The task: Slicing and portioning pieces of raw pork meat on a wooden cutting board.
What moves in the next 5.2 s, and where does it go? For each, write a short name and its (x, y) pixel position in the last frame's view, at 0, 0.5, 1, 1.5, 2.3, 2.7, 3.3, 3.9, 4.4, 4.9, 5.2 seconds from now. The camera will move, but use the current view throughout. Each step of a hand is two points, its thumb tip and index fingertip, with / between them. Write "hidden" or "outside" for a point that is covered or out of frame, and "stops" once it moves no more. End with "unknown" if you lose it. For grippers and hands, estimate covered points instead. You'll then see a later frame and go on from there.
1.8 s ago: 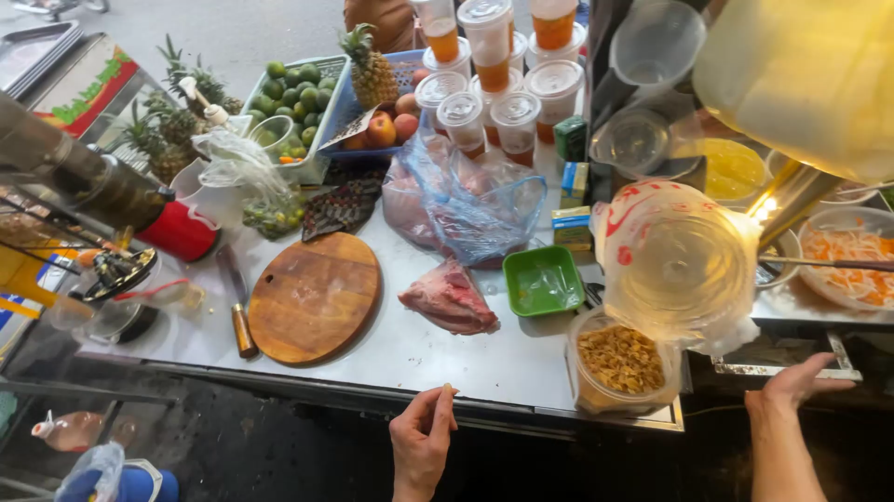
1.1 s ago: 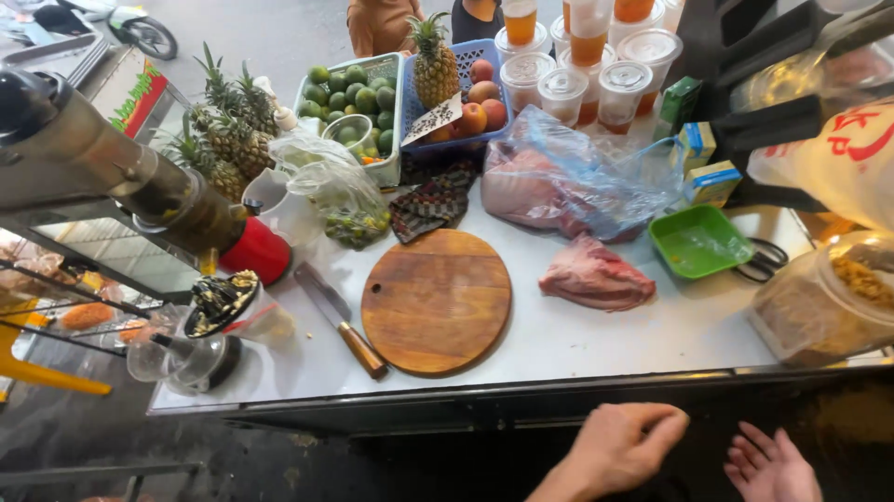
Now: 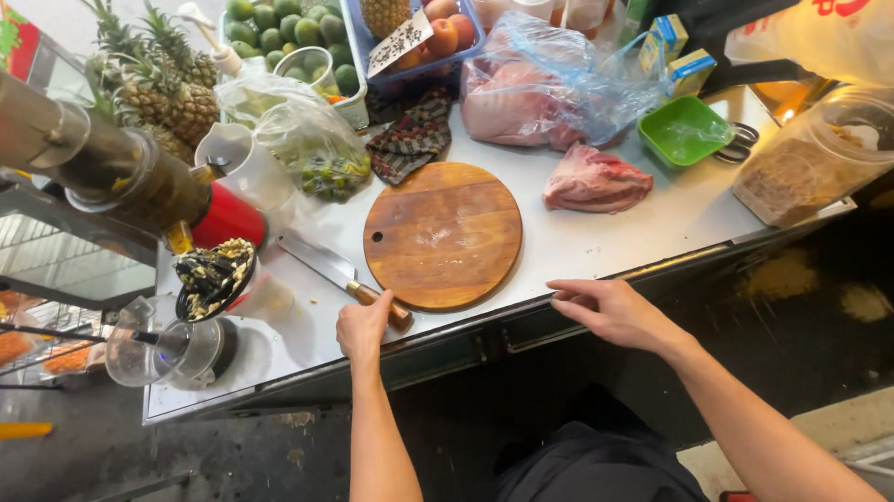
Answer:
wooden-handled cleaver knife: (342, 278) (528, 177) (716, 178) (716, 139) (488, 171) (485, 170) (502, 180) (517, 173) (523, 178) (484, 178) (453, 198)
piece of raw pork: (595, 181) (595, 181) (601, 211) (601, 227) (442, 226) (452, 226) (459, 222) (430, 211) (421, 214) (461, 230) (461, 228)
left hand: (389, 293)/(370, 315) (550, 281)/(523, 275) (602, 180)/(567, 177) (602, 209)/(582, 197) (431, 222)/(398, 220) (433, 214)/(417, 205) (454, 214)/(425, 200) (395, 214)/(402, 189) (392, 206)/(406, 187) (436, 214)/(419, 204) (455, 218)/(432, 204)
right hand: (561, 308)/(549, 287) (519, 263)/(501, 266) (695, 247)/(685, 252) (692, 225)/(686, 224) (534, 241)/(543, 219) (516, 247)/(525, 224) (533, 251)/(541, 228) (543, 245)/(548, 222) (547, 247)/(551, 225) (523, 240)/(523, 212) (500, 250)/(495, 218)

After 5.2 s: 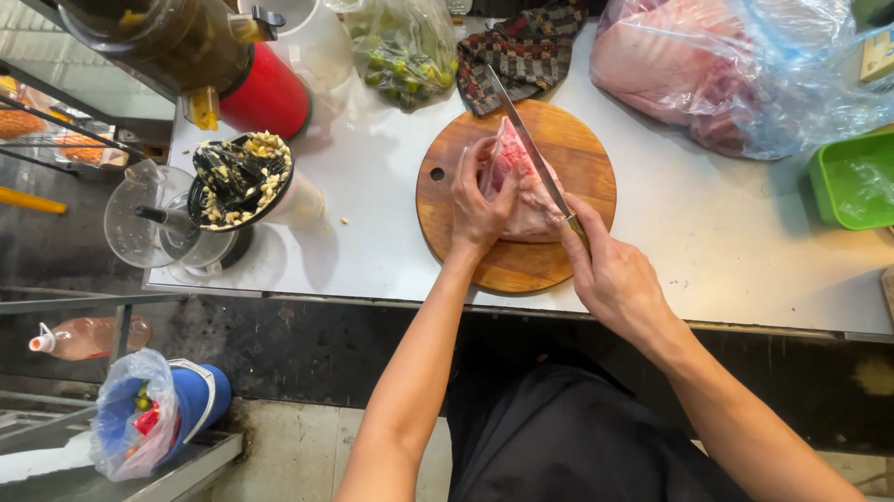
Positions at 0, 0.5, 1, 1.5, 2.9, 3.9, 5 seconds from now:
wooden-handled cleaver knife: (542, 165) (526, 161) (523, 163) (536, 185) (551, 181) (552, 206) (531, 185)
left hand: (520, 170)/(497, 141) (519, 171)/(499, 152) (521, 171)/(502, 149) (516, 172)/(501, 154) (511, 170)/(500, 155) (513, 169)/(500, 158) (515, 179)/(502, 163)
right hand: (564, 237)/(572, 194) (556, 232)/(564, 192) (549, 224)/(555, 183) (567, 256)/(574, 220) (580, 246)/(588, 210) (579, 269)/(585, 229) (563, 251)/(568, 213)

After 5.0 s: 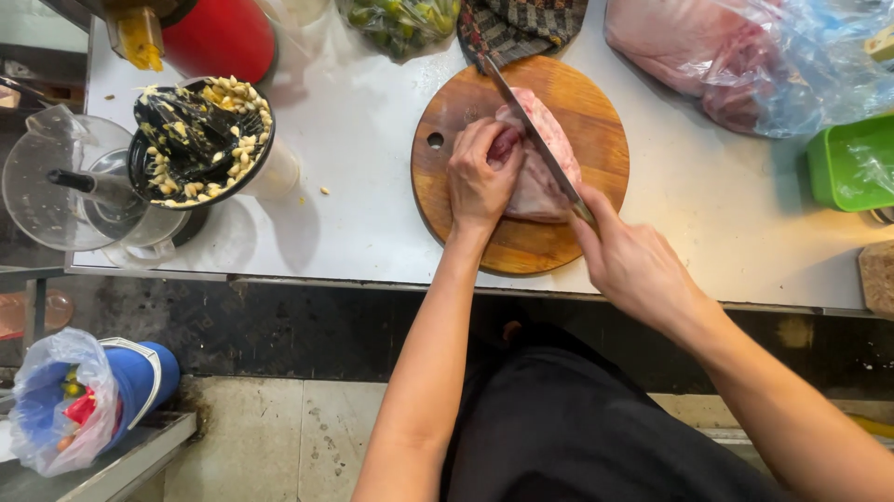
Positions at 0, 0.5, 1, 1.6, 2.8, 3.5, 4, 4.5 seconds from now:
wooden-handled cleaver knife: (542, 151) (508, 102) (582, 239) (577, 174) (556, 185) (503, 102) (514, 122) (569, 240)
piece of raw pork: (536, 160) (523, 145) (545, 166) (537, 161) (536, 161) (524, 140) (525, 146) (538, 171)
left hand: (518, 142)/(504, 123) (518, 142)/(501, 126) (515, 145)/(503, 130) (509, 131)/(500, 118) (506, 144)/(495, 128) (510, 151)/(497, 130) (500, 154)/(497, 132) (495, 147)/(489, 132)
right hand: (577, 227)/(582, 183) (540, 166)/(545, 127) (620, 335)/(624, 287) (615, 255)/(620, 213) (583, 253)/(585, 205) (541, 174)/(544, 124) (548, 186)/(549, 149) (615, 341)/(617, 294)

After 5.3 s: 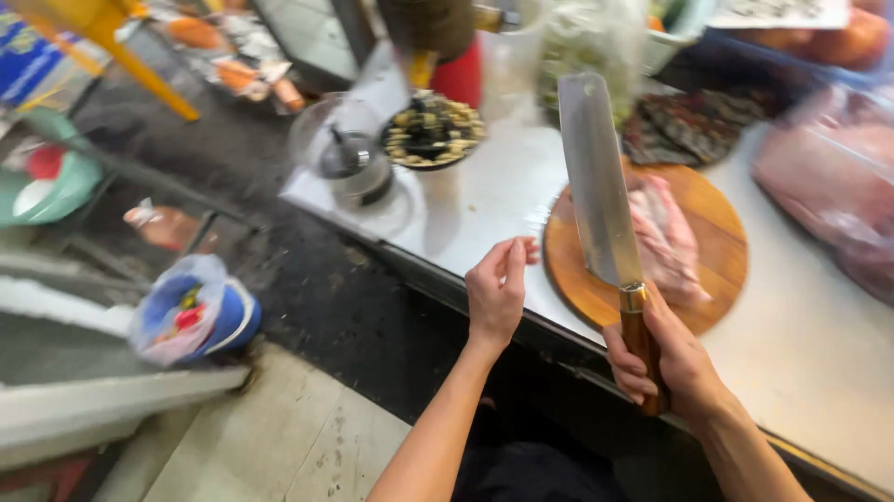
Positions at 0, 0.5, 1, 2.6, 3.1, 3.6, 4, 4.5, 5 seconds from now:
wooden-handled cleaver knife: (612, 237) (468, 177) (549, 201) (580, 346) (382, 341) (570, 348) (363, 303) (597, 320) (371, 287)
left hand: (518, 245)/(526, 236) (357, 329)/(382, 316) (421, 273)/(402, 265) (594, 393)/(528, 350) (411, 369)/(371, 359) (584, 384)/(514, 358) (356, 310)/(320, 306) (606, 360)/(536, 335) (366, 306)/(315, 307)
right hand: (649, 304)/(612, 273) (507, 209)/(491, 217) (486, 160)/(491, 172) (605, 340)/(590, 332) (426, 338)/(417, 332) (602, 349)/(606, 340) (381, 295)/(380, 291) (635, 315)/(619, 307) (378, 293)/(378, 282)

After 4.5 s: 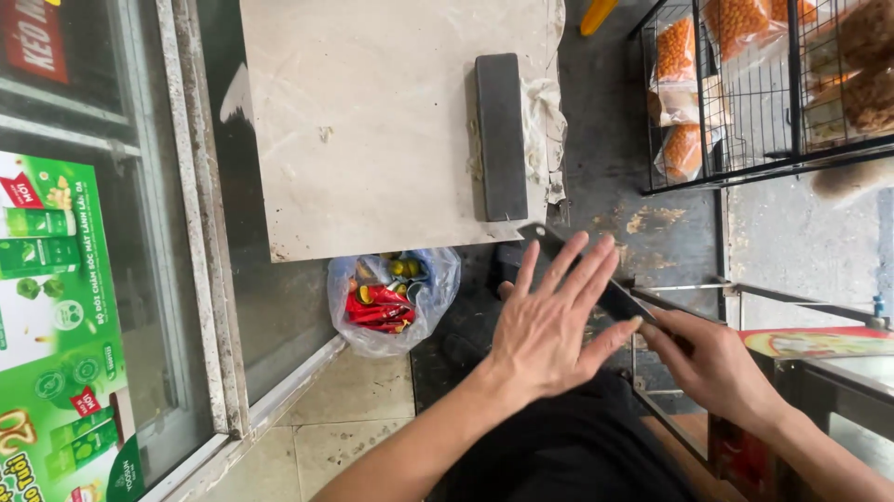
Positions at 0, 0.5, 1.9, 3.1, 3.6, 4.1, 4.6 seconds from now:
wooden-handled cleaver knife: (622, 304) (572, 30) outside outside outside outside outside
left hand: (629, 330)/(603, 249) (571, 26)/outside (883, 273)/(887, 283) outside outside outside outside
right hand: (650, 339)/(646, 320) (569, 42)/(579, 37) outside outside outside outside outside

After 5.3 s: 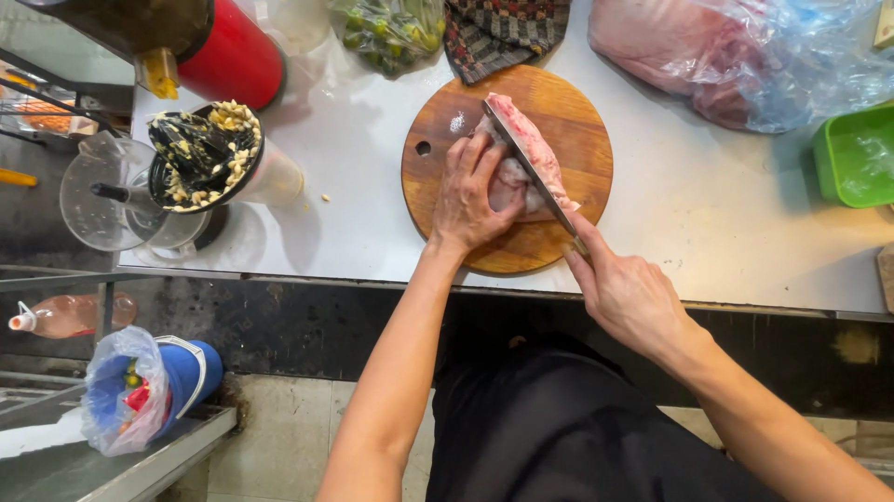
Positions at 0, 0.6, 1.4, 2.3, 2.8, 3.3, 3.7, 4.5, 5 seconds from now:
wooden-handled cleaver knife: (539, 183) (518, 160) (514, 157) (501, 144) (524, 170) (544, 200) (553, 215) (550, 227) (586, 236)
right hand: (571, 260)/(573, 208) (548, 231)/(551, 180) (547, 233)/(551, 173) (529, 211)/(531, 161) (554, 247)/(557, 193) (574, 279)/(578, 219) (583, 294)/(584, 235) (572, 298)/(578, 244) (609, 313)/(614, 252)

